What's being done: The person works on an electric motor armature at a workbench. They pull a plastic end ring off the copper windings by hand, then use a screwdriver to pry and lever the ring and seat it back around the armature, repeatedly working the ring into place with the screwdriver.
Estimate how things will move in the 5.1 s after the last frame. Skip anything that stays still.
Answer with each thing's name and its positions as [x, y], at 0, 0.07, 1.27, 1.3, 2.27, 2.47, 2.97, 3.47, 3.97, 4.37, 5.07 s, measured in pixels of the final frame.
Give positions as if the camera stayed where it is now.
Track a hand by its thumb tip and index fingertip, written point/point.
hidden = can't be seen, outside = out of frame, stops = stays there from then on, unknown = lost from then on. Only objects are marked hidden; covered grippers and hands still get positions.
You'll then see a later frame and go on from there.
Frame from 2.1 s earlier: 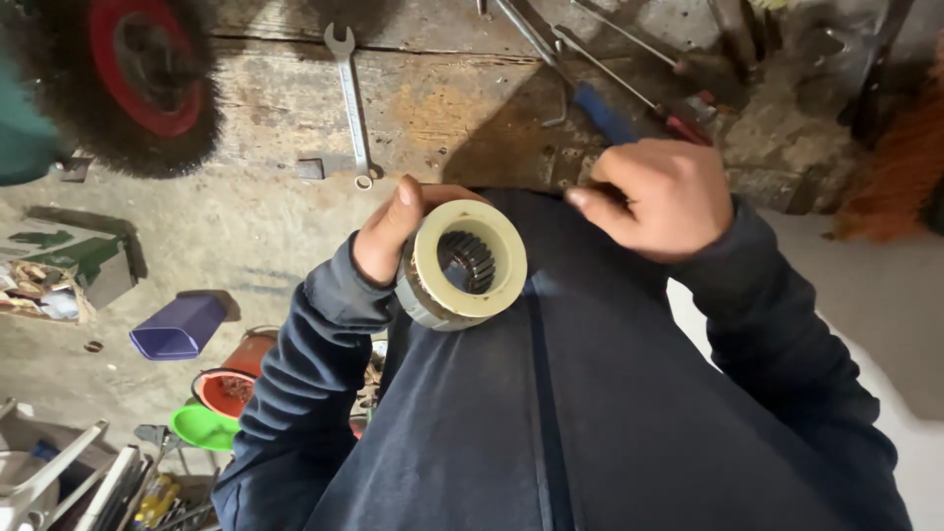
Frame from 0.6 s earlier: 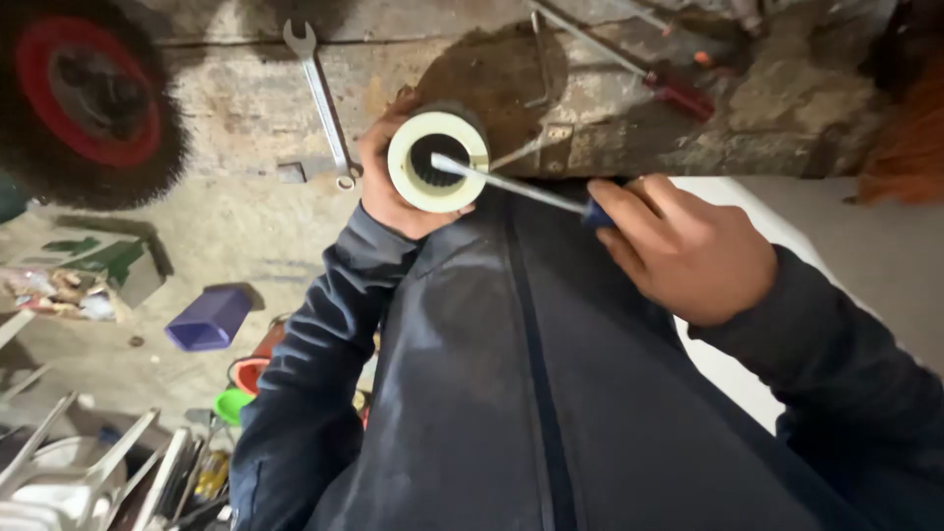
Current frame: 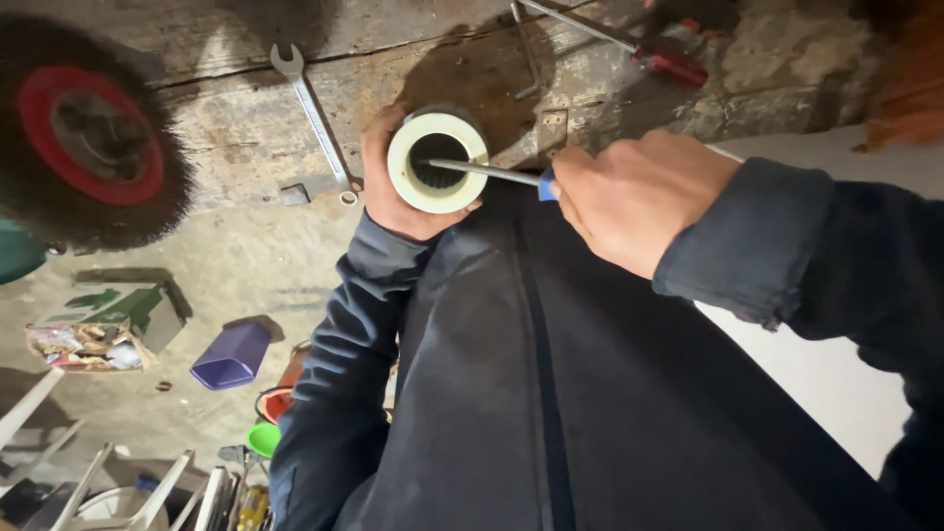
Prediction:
motor armature with cream plastic end ring: [438, 158] [442, 157] [437, 168] [436, 167] [420, 163] [421, 159] [428, 159] [438, 170] [434, 179] [431, 169] [401, 163]
blue-handled flathead screwdriver: [538, 181] [540, 184] [537, 192] [535, 190] [535, 197] [533, 188] [528, 188] [526, 190] [526, 193] [524, 195] [598, 209]
left hand: [476, 201]/[395, 110] [477, 200]/[397, 110] [459, 185]/[400, 118] [458, 183]/[399, 117] [456, 197]/[394, 112] [460, 202]/[373, 118] [449, 208]/[414, 92] [442, 205]/[415, 111] [439, 190]/[412, 122] [444, 199]/[414, 116] [435, 219]/[368, 110]
right hand: [563, 196]/[593, 182] [562, 200]/[593, 190] [557, 218]/[574, 197] [557, 219]/[577, 198] [548, 224]/[577, 203] [545, 208]/[574, 193] [539, 213]/[575, 196] [550, 225]/[559, 182] [559, 230]/[557, 182] [543, 238]/[568, 202] [620, 240]/[615, 191]

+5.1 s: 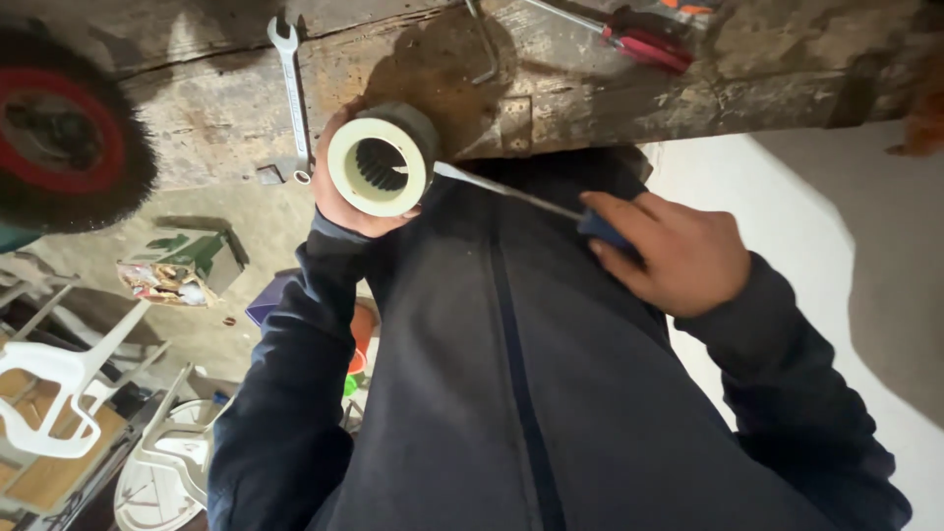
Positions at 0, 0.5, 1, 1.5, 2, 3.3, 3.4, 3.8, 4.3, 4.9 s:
motor armature with cream plastic end ring: [382, 161] [405, 155] [423, 178] [395, 146] [398, 151] [405, 125] [397, 120] [412, 123] [396, 115] [367, 84]
blue-handled flathead screwdriver: [568, 214] [580, 219] [578, 216] [581, 220] [563, 218] [544, 228] [540, 226] [532, 227] [496, 218] [591, 264]
left hand: [419, 216]/[347, 110] [449, 201]/[339, 117] [429, 214]/[448, 139] [417, 186]/[332, 103] [412, 170]/[359, 59] [420, 153]/[429, 95] [420, 150]/[423, 93] [425, 149]/[442, 88] [408, 151]/[414, 74] [369, 129]/[340, 21]
right hand: [597, 245]/[590, 193] [607, 247]/[597, 202] [603, 243]/[594, 204] [607, 246]/[599, 205] [586, 242]/[580, 201] [558, 265]/[565, 205] [552, 263]/[562, 206] [544, 268]/[567, 197] [551, 258]/[561, 185] [600, 297]/[629, 238]

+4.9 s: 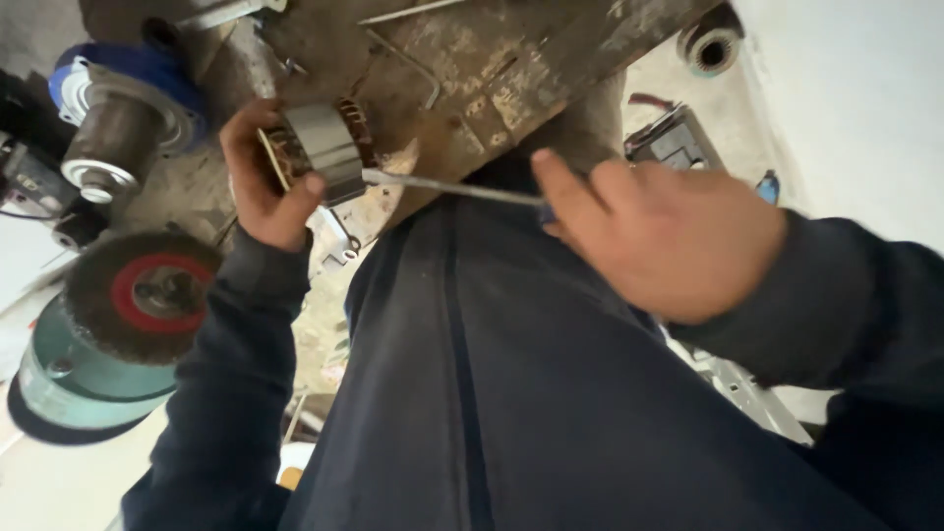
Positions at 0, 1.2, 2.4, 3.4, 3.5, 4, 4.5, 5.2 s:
motor armature with cream plastic end ring: [317, 150] [370, 167] [369, 171] [353, 185] [349, 184] [335, 173] [328, 179] [332, 180]
blue-handled flathead screwdriver: [524, 199] [493, 198] [482, 234] [428, 244] [417, 238] [359, 240] [345, 220] [357, 194]
left hand: [328, 182]/[283, 117] [395, 200]/[357, 141] [395, 180]/[342, 136] [384, 200]/[331, 155] [380, 199]/[328, 156] [365, 198]/[321, 162] [356, 195]/[310, 163] [376, 220]/[290, 144]
right hand: [557, 230]/[543, 155] [533, 215]/[498, 156] [497, 272]/[490, 194] [435, 289]/[446, 208] [425, 278]/[434, 205] [353, 286]/[367, 207] [339, 277]/[361, 198] [345, 253]/[365, 173]

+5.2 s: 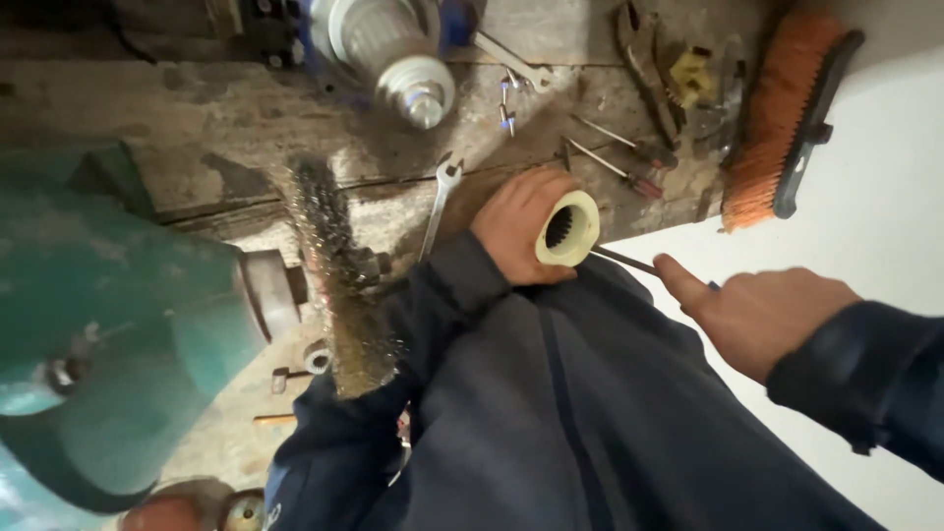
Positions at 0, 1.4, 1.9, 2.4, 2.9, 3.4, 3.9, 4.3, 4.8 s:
motor armature with cream plastic end ring: [565, 229] [570, 227] [576, 226] [574, 232] [572, 225] [564, 227] [561, 234] [547, 233] [542, 231]
blue-handled flathead screwdriver: [652, 270] [645, 266] [652, 262] [651, 276] [649, 272] [639, 284] [674, 313] [666, 319] [686, 322]
left hand: [568, 277]/[575, 186] [569, 271]/[576, 182] [578, 271]/[582, 180] [579, 275]/[586, 189] [574, 273]/[582, 187] [564, 266]/[576, 183] [554, 279]/[574, 193] [549, 266]/[567, 194] [545, 271]/[572, 196]
right hand: [736, 321]/[667, 263] [711, 297]/[658, 254] [713, 303]/[669, 252] [700, 319]/[665, 259] [678, 329]/[665, 265] [660, 328]/[644, 265] [716, 368]/[701, 289] [721, 341]/[708, 321] [725, 337]/[718, 327]

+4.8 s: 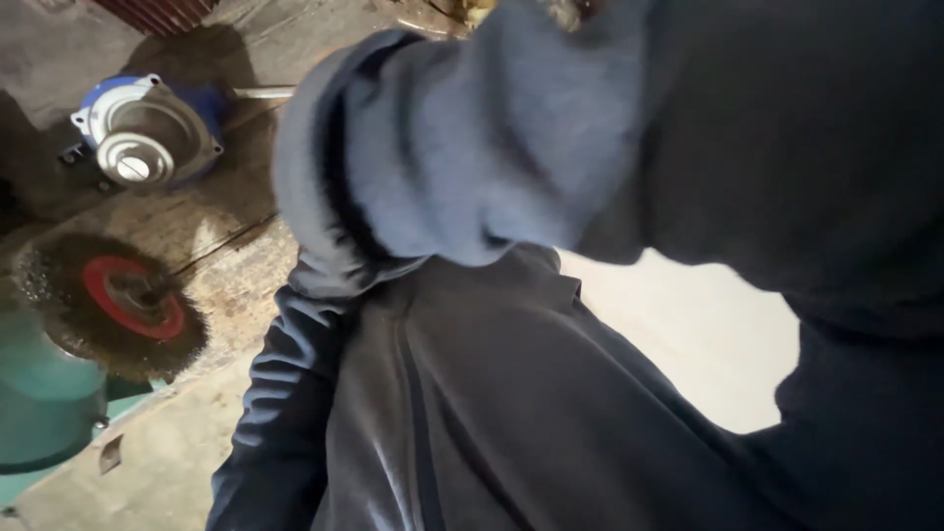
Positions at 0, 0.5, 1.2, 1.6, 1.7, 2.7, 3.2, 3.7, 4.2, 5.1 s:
motor armature with cream plastic end ring: [401, 195] [397, 197] [426, 208] [423, 208] [420, 206] [430, 207] [428, 205] [437, 210] [444, 210] [412, 176]
blue-handled flathead screwdriver: [444, 188] [446, 179] [552, 207] [559, 201] [562, 201] [610, 232] [596, 224] [588, 231] [573, 227] [613, 253]
left hand: [422, 223]/[386, 152] [438, 226]/[365, 159] [451, 234]/[395, 171] [445, 231]/[392, 167] [443, 232]/[390, 167] [449, 237]/[397, 168] [449, 235]/[399, 169] [458, 242]/[409, 172] [473, 236]/[419, 173] [430, 196]/[367, 140]
right hand: [488, 176]/[496, 170] [497, 205]/[515, 198] [623, 225]/[568, 181] [627, 210]/[573, 164] [622, 217]/[573, 172] [657, 268]/[604, 210] [635, 244]/[600, 203] [604, 244]/[589, 214] [594, 239]/[580, 207] [646, 261]/[622, 231]

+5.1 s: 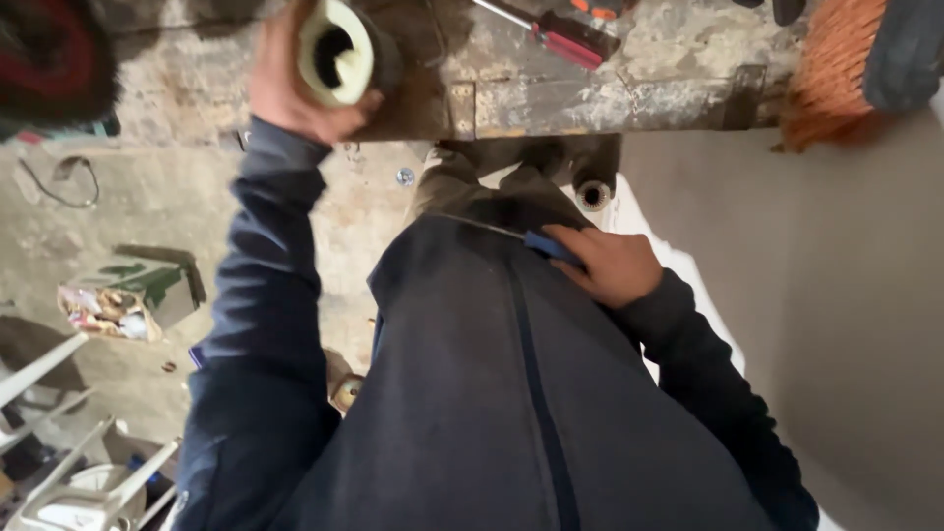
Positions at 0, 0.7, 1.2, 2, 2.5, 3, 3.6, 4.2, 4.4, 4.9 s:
motor armature with cream plastic end ring: [345, 56] [365, 79] [378, 93] [389, 91] [394, 95] [393, 88] [371, 87] [377, 100] [400, 79] [409, 96]
blue-handled flathead screwdriver: [528, 239] [554, 229] [532, 182] [554, 177] [488, 189] [366, 127] [398, 119] [390, 90] [391, 24] outside
right hand: [554, 265]/[551, 224] [576, 258]/[576, 217] [561, 215]/[551, 177] [581, 215]/[571, 173] [515, 242]/[495, 180] [367, 149]/[381, 95] [419, 161]/[406, 95] [421, 120]/[428, 89] [423, 68]/[430, 45] outside

